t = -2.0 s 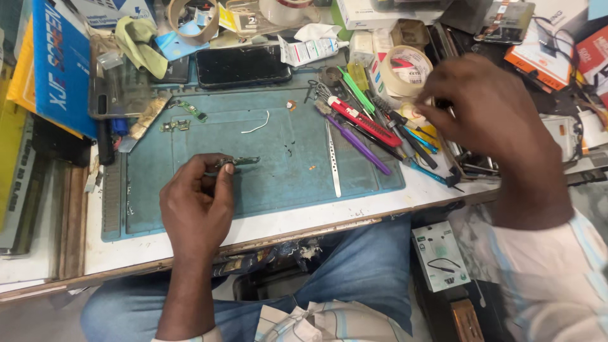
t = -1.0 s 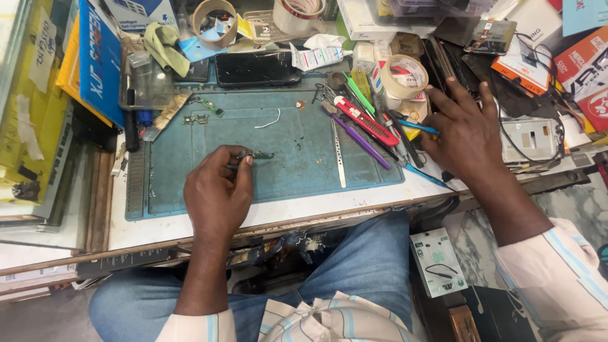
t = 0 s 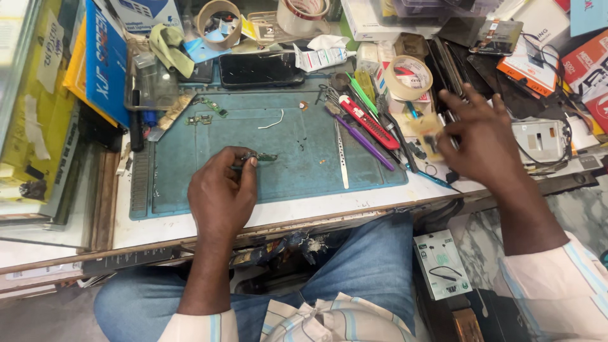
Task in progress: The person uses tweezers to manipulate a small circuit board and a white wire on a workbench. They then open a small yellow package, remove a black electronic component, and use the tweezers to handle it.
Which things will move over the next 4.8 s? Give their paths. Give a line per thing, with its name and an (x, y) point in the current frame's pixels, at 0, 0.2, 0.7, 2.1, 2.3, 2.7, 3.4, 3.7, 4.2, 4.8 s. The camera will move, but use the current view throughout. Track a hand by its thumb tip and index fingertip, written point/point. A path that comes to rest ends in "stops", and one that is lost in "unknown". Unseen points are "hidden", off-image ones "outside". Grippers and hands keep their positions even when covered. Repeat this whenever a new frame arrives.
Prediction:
small yellow package: (429, 137) (439, 123) (423, 123) (234, 125) (225, 125) (222, 123) (218, 121) (219, 122) (241, 138) (221, 137)
black electronic component: (430, 143) (433, 130) (417, 131) (234, 134) (226, 134) (224, 134) (221, 132) (223, 133) (237, 143) (218, 138)
left hand: (253, 159)/(249, 157) (252, 160)/(248, 157) (251, 162)/(246, 158) (237, 144)/(235, 153) (230, 143)/(228, 152) (231, 145)/(230, 153) (231, 146)/(233, 148) (228, 146)/(231, 149) (225, 154)/(230, 155) (200, 146)/(178, 137)
right hand: (438, 139)/(443, 138) (448, 125)/(450, 126) (430, 123)/(430, 125) (249, 130)/(254, 139) (247, 142)/(247, 146) (247, 144)/(243, 142) (245, 147)/(247, 148) (247, 150)/(244, 145) (248, 120)/(242, 122) (251, 133)/(254, 132)

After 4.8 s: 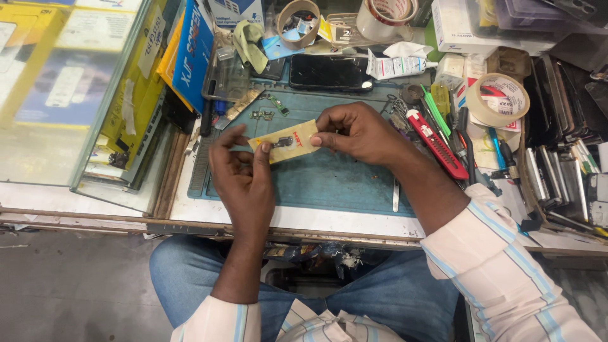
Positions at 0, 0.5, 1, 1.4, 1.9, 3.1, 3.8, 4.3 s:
small yellow package: (285, 142) (302, 137) (300, 134) (301, 136) (280, 148) (281, 148) (283, 148) (294, 162)
left hand: (264, 148)/(248, 136) (303, 162)/(295, 150) (292, 158)/(294, 148) (296, 159)/(295, 151) (289, 158)/(289, 155) (293, 158)/(285, 156) (295, 160)/(288, 160) (297, 165)/(287, 172)
right hand: (314, 142)/(317, 141) (304, 166)/(311, 161) (306, 163)/(306, 158) (304, 160)/(312, 147) (304, 169)/(297, 149) (304, 155)/(298, 153) (302, 175)/(303, 162) (304, 170)/(300, 163)

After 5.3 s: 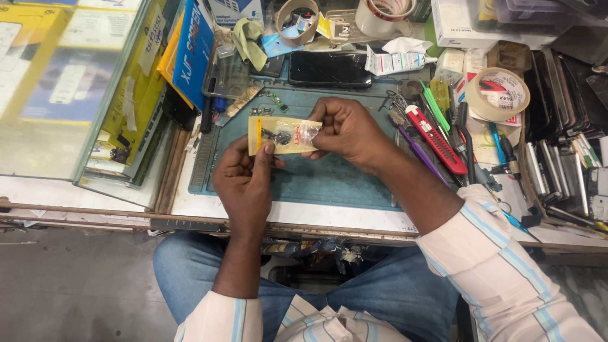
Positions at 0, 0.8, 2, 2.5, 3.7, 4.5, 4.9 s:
small yellow package: (284, 136) (278, 128) (238, 135) (253, 144) (241, 139) stops
black electronic component: (276, 137) (278, 127) (307, 118) (303, 129) (294, 125) stops
left hand: (270, 146)/(266, 135) (308, 144)/(281, 99) (257, 142)/(248, 116) (286, 135)/(285, 125) (276, 132)/(276, 123) (281, 136)/(277, 126) (280, 135)/(276, 125)
right hand: (310, 138)/(310, 127) (310, 124)/(310, 122) (324, 112)/(323, 112) (314, 116)/(312, 117) (313, 117)/(304, 117) (310, 120)/(305, 115) (311, 122)/(305, 115)

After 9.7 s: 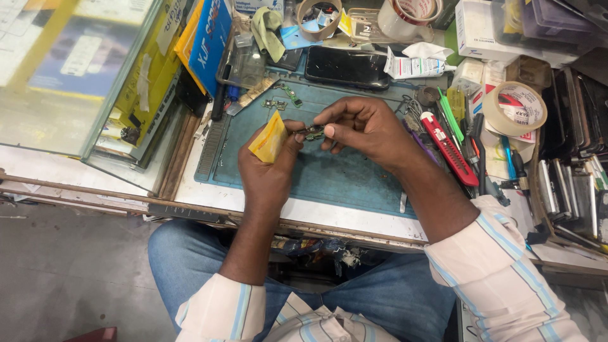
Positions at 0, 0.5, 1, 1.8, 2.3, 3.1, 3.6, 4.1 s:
small yellow package: (269, 138) (268, 137) (292, 140) (338, 167) stops
black electronic component: (312, 129) (309, 130) (330, 100) (328, 152) (340, 143) (336, 152) (333, 158) (329, 150)
silver metal tweezers: (403, 202) (403, 202) (403, 202) (403, 202) (403, 202) (406, 124) (385, 109) (369, 113)
left hand: (302, 135)/(300, 124) (301, 135)/(299, 125) (322, 139)/(308, 117) (317, 146)/(314, 137) (340, 161)/(337, 134) (332, 153)/(332, 148) (330, 164)/(328, 157) (316, 150)/(313, 148)
right hand: (327, 130)/(320, 122) (327, 130)/(320, 124) (343, 109)/(344, 102) (342, 134)/(340, 129) (384, 131)/(394, 122) (400, 107)/(404, 77) (382, 115)/(383, 102) (378, 109)/(366, 92)

